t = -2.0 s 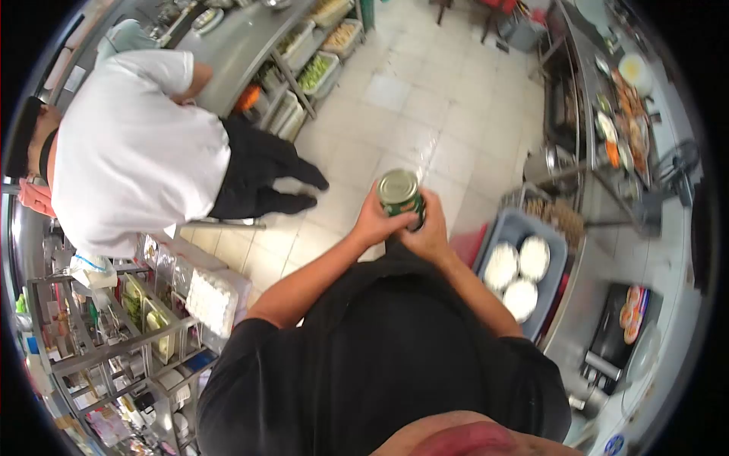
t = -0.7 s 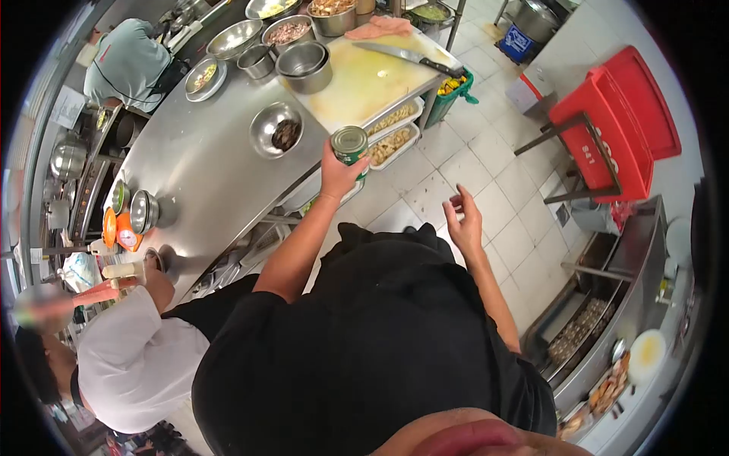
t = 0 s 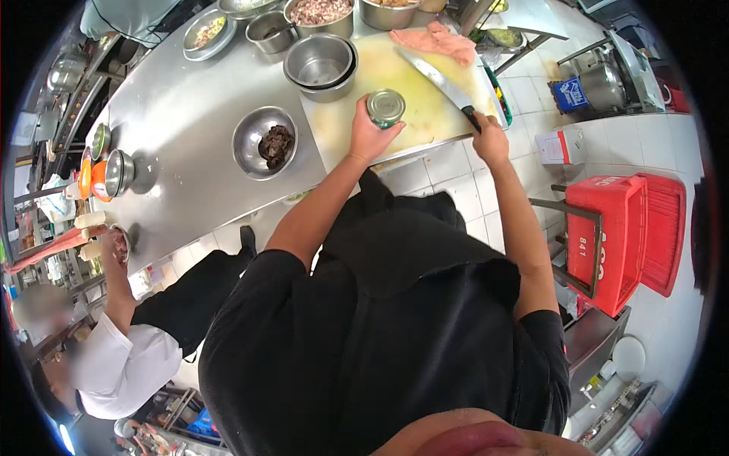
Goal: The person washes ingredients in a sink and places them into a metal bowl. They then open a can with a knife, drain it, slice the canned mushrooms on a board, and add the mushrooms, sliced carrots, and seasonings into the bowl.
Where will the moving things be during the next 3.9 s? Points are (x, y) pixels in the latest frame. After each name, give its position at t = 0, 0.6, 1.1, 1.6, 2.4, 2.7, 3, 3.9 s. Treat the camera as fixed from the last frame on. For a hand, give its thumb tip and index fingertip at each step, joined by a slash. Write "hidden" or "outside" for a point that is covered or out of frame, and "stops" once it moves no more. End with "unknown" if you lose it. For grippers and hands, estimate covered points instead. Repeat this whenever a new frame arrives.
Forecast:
green-labelled tin can: (385, 108) (405, 105) (409, 104) (408, 105) (412, 99) (412, 106) stops
large black-handled kitchen knife: (445, 87) (438, 72) (428, 77) (420, 72) (440, 59) (466, 81) (479, 91) (492, 68)
left hand: (402, 126)/(373, 99) (424, 121)/(394, 91) (427, 116)/(401, 92) stops
right hand: (478, 133)/(477, 112) (443, 94)/(445, 98) (430, 94)/(436, 91) (426, 92)/(432, 86) (446, 71)/(451, 72) (502, 89)/(479, 68) (523, 93)/(494, 77) (508, 52)/(486, 50)

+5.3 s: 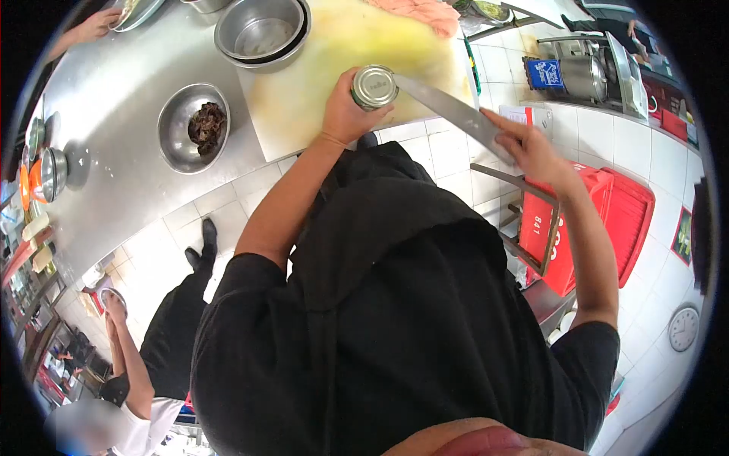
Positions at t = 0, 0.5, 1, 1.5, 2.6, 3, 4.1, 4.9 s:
large black-handled kitchen knife: (467, 119) (480, 95) (487, 96) (461, 126) (455, 136) (469, 116) (459, 125) (476, 99)
left hand: (391, 106)/(364, 71) (387, 111)/(362, 72) (387, 107)/(362, 71) (388, 110)/(366, 74) (386, 113)/(366, 74) (384, 117)/(365, 74) (380, 116)/(366, 73) (382, 107)/(365, 71)
right hand: (501, 139)/(483, 108) (516, 103)/(491, 80) (524, 97)/(496, 79) (494, 153)/(480, 124) (490, 164)/(476, 130) (508, 131)/(487, 103) (483, 140)/(469, 116) (514, 107)/(488, 87)

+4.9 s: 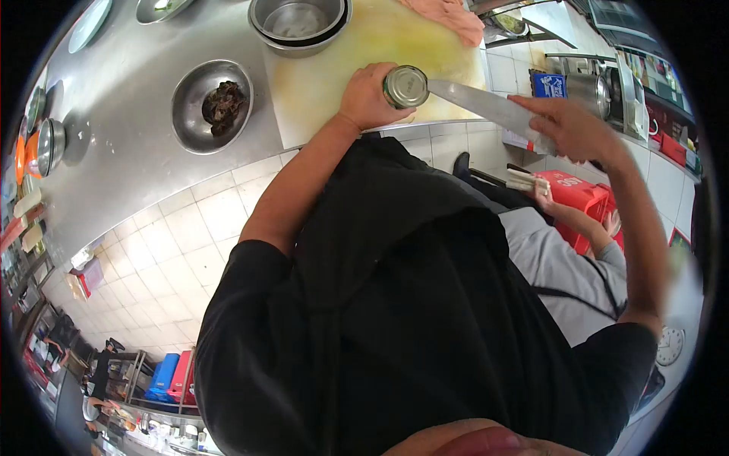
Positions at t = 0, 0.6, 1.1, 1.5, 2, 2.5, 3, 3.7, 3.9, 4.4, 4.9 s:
green-labelled tin can: (404, 88) (401, 90) (404, 90) (401, 87) (400, 92) (401, 93) (402, 96) (401, 95) (404, 96) (404, 103) (404, 104)
large black-handled kitchen knife: (506, 113) (480, 125) (514, 116) (472, 149) (504, 132) (503, 136) (516, 121) (487, 126) (513, 127) (507, 130) (472, 134)
left hand: (409, 106)/(399, 69) (406, 114)/(401, 69) (412, 111)/(399, 73) (411, 107)/(397, 71) (408, 115)/(400, 74) (410, 112)/(394, 75) (412, 111)/(395, 79) (410, 119)/(398, 79) (412, 118)/(401, 76) (412, 121)/(400, 86) (411, 123)/(403, 87)
right hand: (540, 125)/(517, 103) (503, 143)/(494, 119) (545, 120)/(521, 96) (493, 179)/(486, 151) (527, 144)/(513, 116) (535, 152)/(514, 127) (539, 126)/(516, 106) (513, 144)/(500, 118) (536, 133)/(517, 107) (527, 131)/(507, 111) (493, 152)/(482, 127)

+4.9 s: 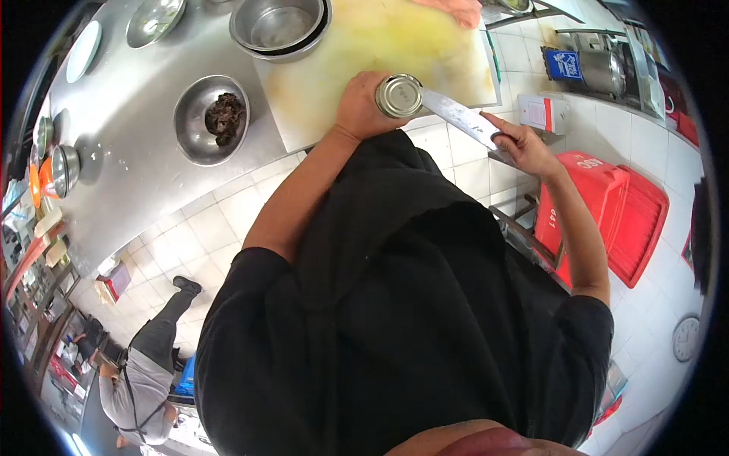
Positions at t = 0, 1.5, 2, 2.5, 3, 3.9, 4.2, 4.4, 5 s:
green-labelled tin can: (399, 97) (398, 86) (400, 86) (398, 85) (383, 92) (534, 189) (568, 254) (565, 282) (560, 349)
large black-handled kitchen knife: (472, 123) (504, 112) (501, 130) (477, 131) (460, 68) (430, 70) stops
left hand: (409, 116)/(396, 79) (409, 110)/(394, 65) (414, 105)/(394, 68) (413, 107)/(394, 70) (396, 111)/(372, 75) (525, 209)/(541, 172) (554, 267)/(583, 245) (559, 284)/(585, 265) (512, 179)/(505, 169)
right hand: (498, 140)/(484, 114) (529, 123)/(509, 98) (526, 146)/(508, 117) (502, 160)/(497, 130) (491, 98)/(481, 76) (508, 193)/(543, 180) (559, 251)/(574, 251) (562, 275)/(570, 279) (563, 341)/(560, 353)

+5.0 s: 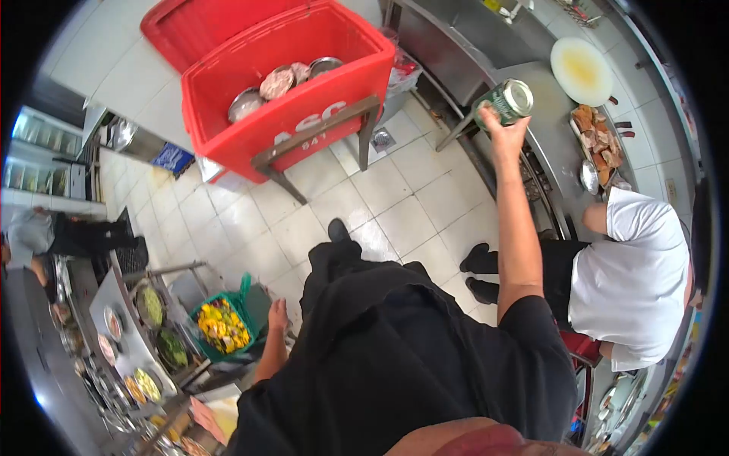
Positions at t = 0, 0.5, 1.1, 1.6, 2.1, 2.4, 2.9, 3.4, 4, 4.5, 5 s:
green-labelled tin can: (503, 105) (543, 33) (524, 12) outside outside outside (520, 2) (509, 13) (503, 16) (400, 35) (303, 344)
left hand: (283, 298)/(281, 297) (283, 185)/(282, 189) (334, 194)/(331, 198) (342, 158)/(333, 162) (348, 179)/(336, 185) (352, 174)/(340, 180) (353, 177)/(341, 182) (354, 186)/(344, 191) (365, 186)/(351, 192) (377, 176)/(352, 175) (326, 342)/(298, 343)
right hand: (483, 108)/(514, 96) (530, 30)/(546, 33) (520, 9)/(527, 10) outside outside outside outside (510, 6)/(516, 13) (504, 15)/(508, 20) (422, 37)/(400, 32) (326, 342)/(294, 322)

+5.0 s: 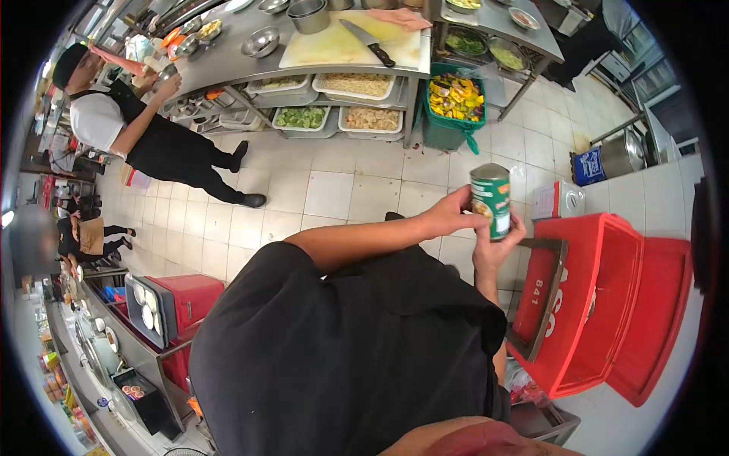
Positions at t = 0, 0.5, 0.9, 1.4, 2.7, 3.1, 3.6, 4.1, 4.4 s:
green-labelled tin can: (491, 202) (376, 95) (336, 52) (325, 40) stops
large black-handled kitchen knife: (367, 40) (367, 40) (366, 33) (414, 26) (345, 12) outside outside (341, 6) (348, 25)
left hand: (485, 224)/(490, 195) (383, 100)/(373, 93) (346, 55)/(333, 51) (335, 45)/(324, 40) (322, 41)/(317, 26) (324, 42)/(317, 27) stops
right hand: (480, 221)/(512, 213) (420, 89)/(427, 80) (384, 50)/(384, 40) (420, 49)/(423, 39) (362, 9)/(355, 3) outside outside outside (359, 24)/(355, 18)

